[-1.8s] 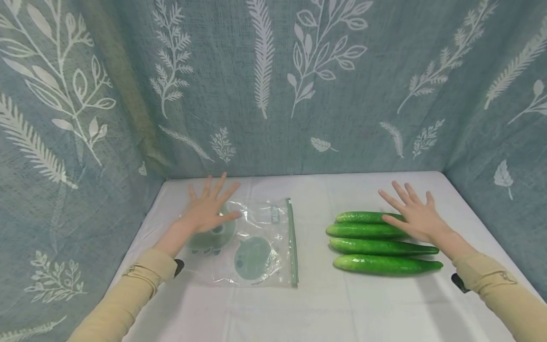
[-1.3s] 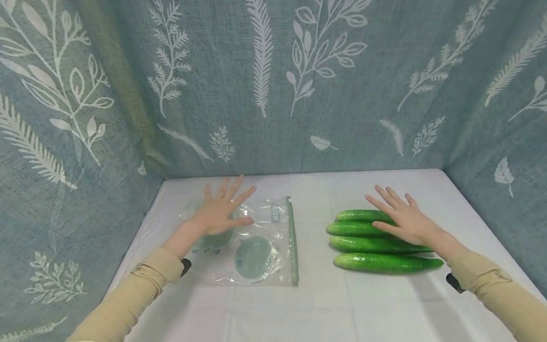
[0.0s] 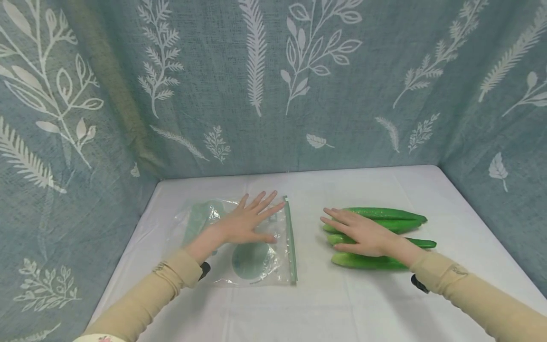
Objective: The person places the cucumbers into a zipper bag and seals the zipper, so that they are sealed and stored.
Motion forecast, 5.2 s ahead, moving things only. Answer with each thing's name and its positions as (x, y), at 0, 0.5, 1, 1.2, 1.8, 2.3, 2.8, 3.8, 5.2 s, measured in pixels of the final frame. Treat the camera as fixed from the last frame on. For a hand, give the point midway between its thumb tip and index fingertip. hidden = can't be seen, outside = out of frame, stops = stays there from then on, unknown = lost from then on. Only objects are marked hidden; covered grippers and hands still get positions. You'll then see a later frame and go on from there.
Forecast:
left hand: (270, 219) (277, 229) (277, 235) (276, 238) (279, 243) (277, 244) (272, 242) (259, 234) (255, 223)
right hand: (315, 231) (300, 241) (294, 249) (291, 251) (285, 254) stops

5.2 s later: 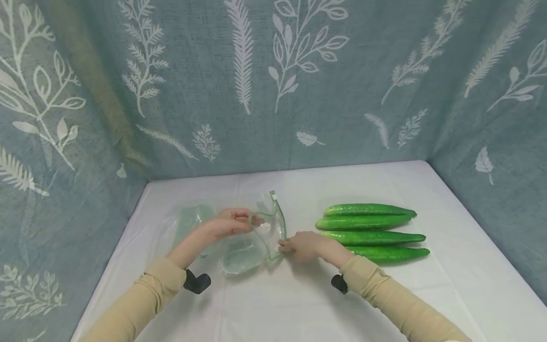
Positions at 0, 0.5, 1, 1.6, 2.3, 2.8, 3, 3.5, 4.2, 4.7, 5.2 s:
green cucumber: (370, 209) (370, 209) (370, 209) (370, 209) (370, 209) (370, 209) (370, 209) (370, 208) (375, 203) (370, 201) (354, 203)
right hand: (276, 250) (283, 233) (331, 211) (383, 194) (402, 199) (395, 207) (394, 208) (396, 210) (403, 201) (404, 199) (391, 203)

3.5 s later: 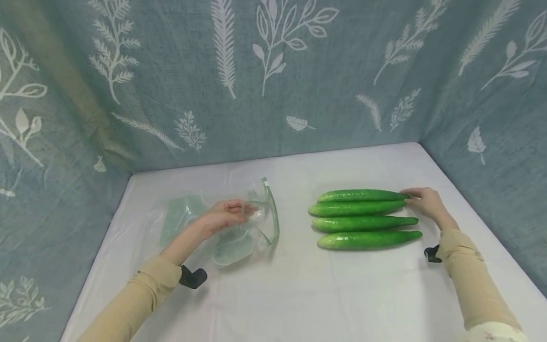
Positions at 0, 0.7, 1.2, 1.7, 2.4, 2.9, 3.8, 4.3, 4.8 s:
green cucumber: (363, 195) (368, 190) (363, 188) (346, 191) (326, 204) (311, 213) (279, 223) (260, 231) (251, 235)
right hand: (389, 195) (395, 187) (397, 184) (384, 189) (361, 196) (346, 199) (317, 206) (300, 213) (291, 219)

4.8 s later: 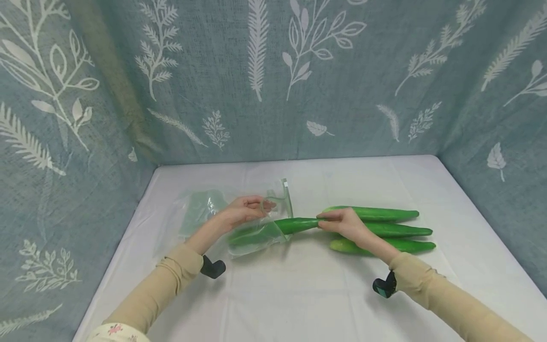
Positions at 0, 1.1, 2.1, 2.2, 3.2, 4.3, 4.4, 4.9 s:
clear zipper bag with green seal: (227, 234) (224, 229) (222, 222) (223, 222) (221, 217) stops
green cucumber: (273, 229) (255, 232) (244, 237) (243, 237) (235, 240) stops
right hand: (306, 219) (285, 225) (272, 233) (272, 233) (269, 238) (276, 238) (277, 238) (288, 233)

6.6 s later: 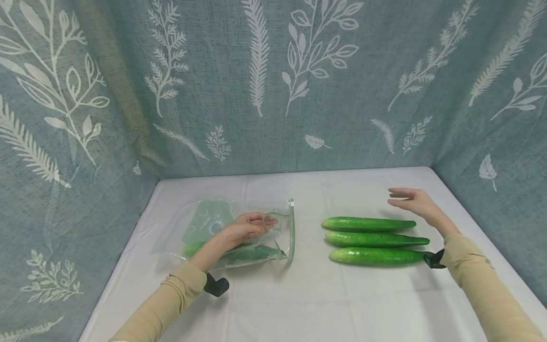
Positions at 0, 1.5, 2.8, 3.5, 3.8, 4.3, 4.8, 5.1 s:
green cucumber: (368, 224) (368, 224) (369, 224) (369, 223) (369, 223) (369, 215) (369, 206) (362, 208)
right hand: (375, 195) (387, 218) (389, 219) (390, 217) (390, 217) (395, 213) (396, 204) (393, 203)

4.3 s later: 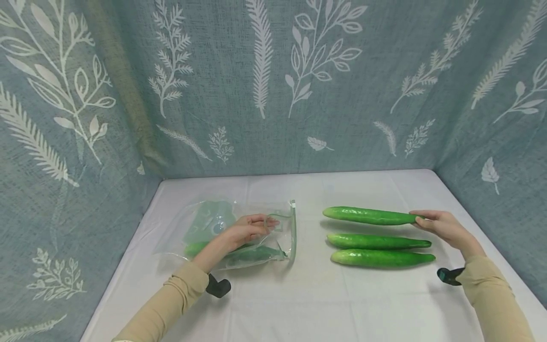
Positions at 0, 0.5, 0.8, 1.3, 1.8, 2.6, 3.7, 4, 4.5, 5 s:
green cucumber: (371, 217) (371, 208) (364, 210) (351, 217) (335, 226) (318, 228) (292, 233) (283, 235) (270, 237) (260, 239)
right hand: (397, 215) (398, 206) (395, 206) (382, 209) (365, 214) (347, 217) (321, 222) (313, 227) (300, 232) (291, 235)

